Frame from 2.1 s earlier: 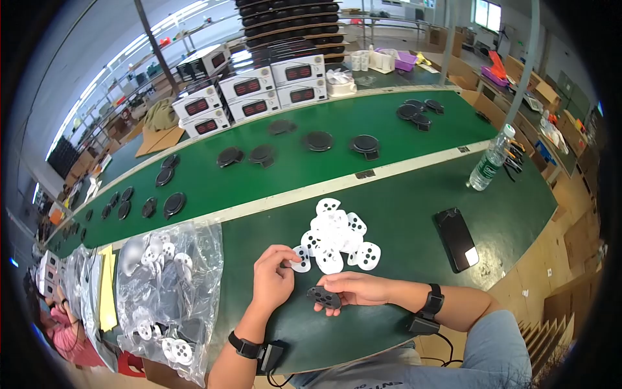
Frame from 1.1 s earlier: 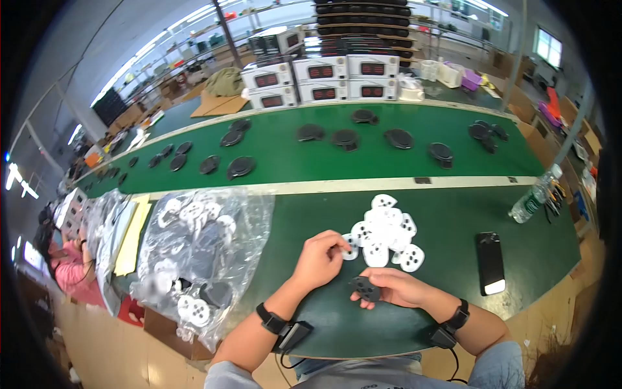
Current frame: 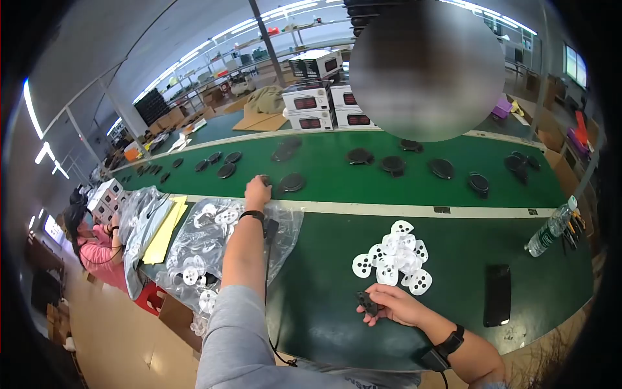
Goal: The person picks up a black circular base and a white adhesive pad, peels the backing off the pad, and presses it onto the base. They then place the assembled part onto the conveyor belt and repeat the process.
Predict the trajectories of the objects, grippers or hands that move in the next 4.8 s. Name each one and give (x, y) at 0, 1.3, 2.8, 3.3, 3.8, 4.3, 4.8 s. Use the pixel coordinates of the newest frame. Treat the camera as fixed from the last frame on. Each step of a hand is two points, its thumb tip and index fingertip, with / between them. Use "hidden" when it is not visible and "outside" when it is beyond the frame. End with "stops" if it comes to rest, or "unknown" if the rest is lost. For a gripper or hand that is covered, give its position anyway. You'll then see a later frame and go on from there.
black round adhesive pad: (367, 303) (392, 266) (392, 272) stops
black circular base: (264, 181) (370, 265) (380, 268) stops
left hand: (269, 186)/(263, 179) (374, 299)/(370, 269) (375, 304)/(372, 270) stops
right hand: (372, 294)/(364, 299) (392, 281)/(404, 256) (385, 290)/(405, 266) (383, 290)/(402, 267) (382, 290)/(400, 270) (382, 289)/(397, 271) (380, 293)/(393, 273)

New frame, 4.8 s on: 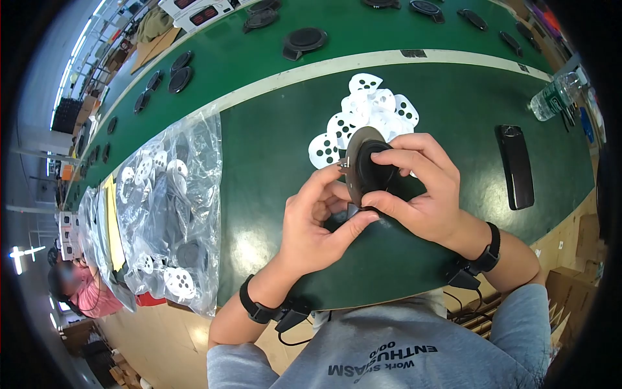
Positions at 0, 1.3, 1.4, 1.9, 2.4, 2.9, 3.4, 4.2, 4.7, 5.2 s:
black round adhesive pad: (375, 165) (403, 81) hidden hidden hidden hidden hidden hidden hidden hidden
black circular base: (363, 166) (388, 88) (389, 65) outside stops
black circular base: (260, 19) (260, 19) (260, 19) (260, 19) (260, 19) (260, 19) (261, 13) (255, 230) (271, 241) (271, 241)
black round adhesive pad: (191, 255) (191, 255) (191, 255) (176, 262) (159, 252) (273, 116) (271, 116) (226, 110) (334, 137) (357, 148)
white backing paper with holes: hidden hidden hidden hidden hidden hidden hidden hidden (332, 137) (360, 150)
left hand: (371, 215)/(350, 164) (305, 183)/(304, 171) (228, 212)/(224, 207) (191, 260)/(174, 253) (153, 248)/(131, 236) (272, 111)/(263, 108) (267, 108)/(260, 107) (220, 114)/(214, 111) (322, 159)/(329, 133) (353, 172)/(342, 162)
right hand: (370, 199)/(381, 160) (436, 95)/(420, 83) (448, 87)/(435, 73) (399, 143)/(393, 102) (386, 105)/(386, 87) (329, 15)/(333, 0) (311, 18)/(306, 8) (307, 213)/(281, 207) (361, 131)/(347, 110) (376, 165)/(384, 148)

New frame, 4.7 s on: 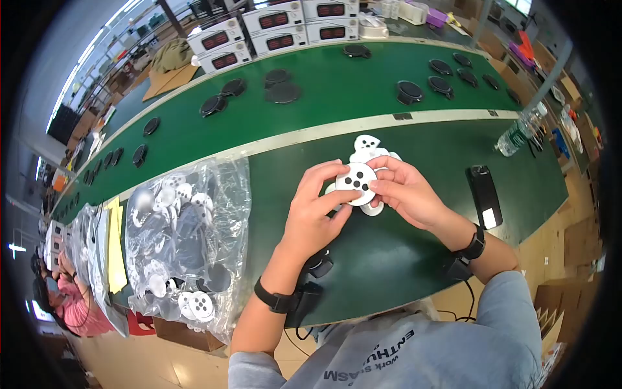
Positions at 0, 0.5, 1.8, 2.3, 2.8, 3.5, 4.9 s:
black round adhesive pad: (356, 184) (370, 191) (372, 190) (377, 193) stops
white backing paper with holes: (356, 184) (372, 192) (374, 190) (379, 193) (377, 191) (379, 193) (384, 201)
left hand: (347, 199)/(357, 181) (367, 207)/(360, 200) (369, 208)/(371, 200) (373, 209)/(377, 201) (371, 206)/(374, 200) (372, 207)/(376, 200) (377, 211)/(378, 205)
right hand: (375, 180)/(364, 166) (382, 202)/(387, 190) (385, 207)/(383, 196) (387, 206)/(386, 198) (387, 208)/(384, 199) (388, 207)/(387, 197) (392, 211)/(396, 205)

